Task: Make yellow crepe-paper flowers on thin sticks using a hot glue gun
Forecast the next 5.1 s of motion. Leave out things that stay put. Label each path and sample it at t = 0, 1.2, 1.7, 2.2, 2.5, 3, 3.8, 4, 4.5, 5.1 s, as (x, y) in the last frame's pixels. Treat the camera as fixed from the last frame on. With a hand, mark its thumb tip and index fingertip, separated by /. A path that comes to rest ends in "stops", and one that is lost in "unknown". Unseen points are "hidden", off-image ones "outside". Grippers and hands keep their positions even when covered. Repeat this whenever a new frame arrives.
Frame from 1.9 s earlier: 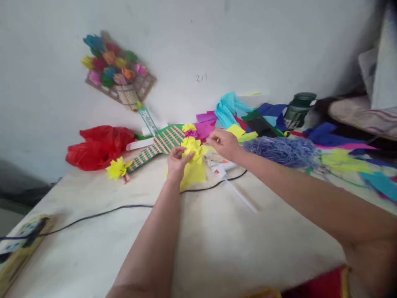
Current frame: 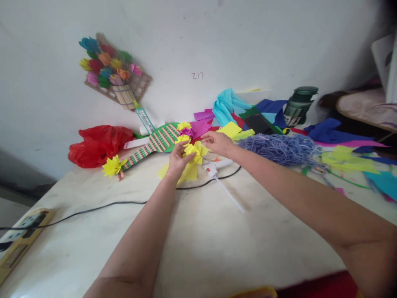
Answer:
yellow crepe-paper flower: (195, 153) (190, 150) (191, 150) (192, 149) (194, 151) (191, 157) (190, 159) (189, 160) (190, 163) (191, 164)
thin wooden stick: hidden hidden (203, 131) (199, 138) (199, 138) (197, 144) (193, 147) stops
left hand: (196, 154)/(189, 143) (189, 152)/(184, 140) (190, 152)/(184, 139) (191, 151)/(185, 138) (190, 153)/(187, 140) (187, 146)/(190, 146) (187, 151)/(190, 151) (186, 148)/(190, 149) (189, 149)/(190, 150) (191, 151)/(191, 151)
right hand: (204, 144)/(201, 139) (226, 155)/(223, 152) (208, 133)/(205, 137) (202, 141)/(198, 141) (202, 142)/(196, 141) (197, 147)/(190, 145) (197, 149)/(187, 148) (197, 150)/(188, 146) (200, 150)/(188, 147) (193, 148)/(194, 151)

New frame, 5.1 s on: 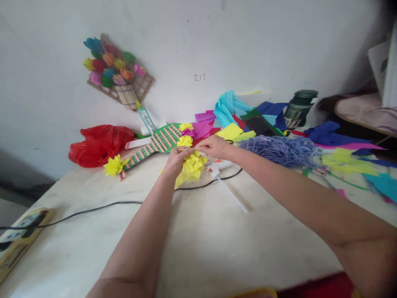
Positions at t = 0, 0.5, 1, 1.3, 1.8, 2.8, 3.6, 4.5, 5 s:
yellow crepe-paper flower: (194, 164) (196, 164) (197, 165) (197, 164) (198, 165) (199, 165) (201, 164) (200, 156) (200, 154)
left hand: (194, 151)/(193, 152) (195, 152)/(194, 154) (195, 153)/(194, 154) (194, 154)/(193, 155) (197, 150)/(195, 153) (197, 153)/(195, 156) (197, 152)/(198, 154) (199, 158)/(197, 143) (201, 157)/(195, 140)
right hand: (196, 149)/(196, 152) (197, 150)/(195, 152) (199, 150)/(196, 152) (198, 151)/(196, 152) (198, 151)/(196, 152) (200, 153)/(204, 157) (202, 154)/(200, 155) (201, 148)/(201, 149) (201, 149)/(204, 148)

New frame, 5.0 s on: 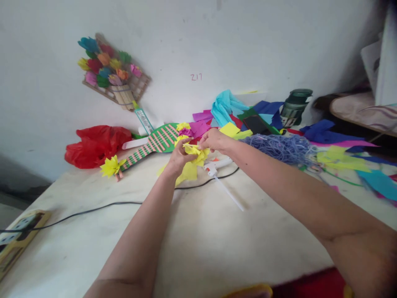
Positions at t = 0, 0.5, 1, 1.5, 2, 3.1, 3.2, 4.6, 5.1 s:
left hand: (198, 156)/(192, 140) (199, 156)/(193, 139) (199, 153)/(187, 133) (199, 155)/(195, 141) (200, 156)/(194, 146) stops

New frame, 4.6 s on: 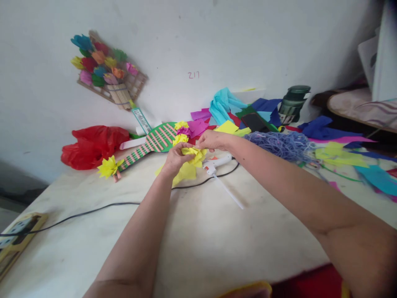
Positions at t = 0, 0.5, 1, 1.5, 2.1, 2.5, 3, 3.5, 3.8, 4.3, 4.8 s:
yellow crepe-paper flower: (195, 156) (195, 156) (194, 156) (195, 156) (194, 157) (196, 155) (197, 154) (193, 153) (191, 153) (188, 150) (185, 148)
thin wooden stick: (194, 147) (193, 147) (193, 147) (193, 147) (194, 147) (196, 147) (196, 145) (193, 144) (194, 144) (195, 143) (199, 139)
left hand: (196, 156)/(191, 148) (195, 156)/(192, 146) (194, 155)/(191, 146) (195, 156)/(192, 147) (194, 155)/(192, 148) (196, 155)/(193, 148) (197, 153)/(194, 147) (192, 152)/(189, 145) (191, 152)/(187, 145) (188, 151)/(184, 145) (184, 150)/(180, 144)
right hand: (197, 148)/(201, 150) (196, 149)/(198, 152) (197, 150)/(197, 150) (198, 152)/(198, 151) (197, 150)/(197, 153) (199, 149)/(202, 154) (201, 146)/(198, 150) (195, 144)/(194, 146) (196, 143)/(194, 144) (198, 142)/(196, 143) (206, 138)/(205, 140)

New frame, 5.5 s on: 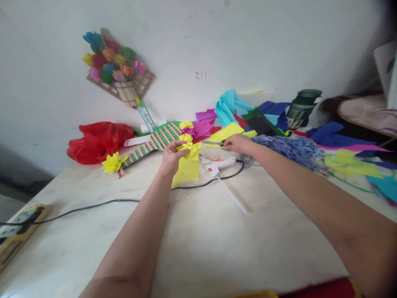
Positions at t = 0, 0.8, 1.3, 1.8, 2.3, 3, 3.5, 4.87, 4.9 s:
thin wooden stick: (215, 147) (212, 154) stops
white hot glue gun: (216, 166) (216, 166) (213, 168) (212, 158) (212, 146) (210, 147) (210, 146) (216, 145) (216, 145)
right hand: (225, 147)/(224, 148) (224, 165)/(216, 158) (218, 166)/(217, 163) unknown

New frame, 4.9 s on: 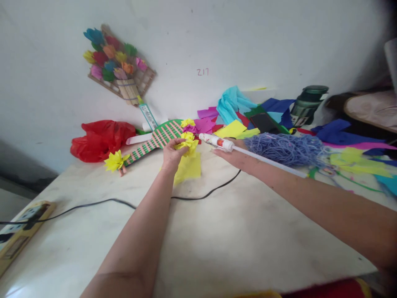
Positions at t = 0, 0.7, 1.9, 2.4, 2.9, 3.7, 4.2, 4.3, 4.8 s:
yellow crepe-paper flower: (189, 146) (186, 143) (190, 146) (191, 146) (191, 148) (196, 152) stops
thin wooden stick: (214, 152) (214, 152) (219, 131) (213, 141) stops
white hot glue gun: (218, 142) (210, 168) stops
left hand: (189, 147)/(184, 141) (185, 144)/(180, 139) (191, 146)/(186, 138) (191, 147)/(186, 138) (192, 148)/(187, 138) (196, 151)/(191, 140) stops
right hand: (213, 150)/(217, 148) (216, 171)/(212, 163) (230, 140)/(227, 142) (226, 140)/(223, 142) (227, 141)/(223, 142) (227, 142)/(223, 144) (229, 139)/(224, 140) stops

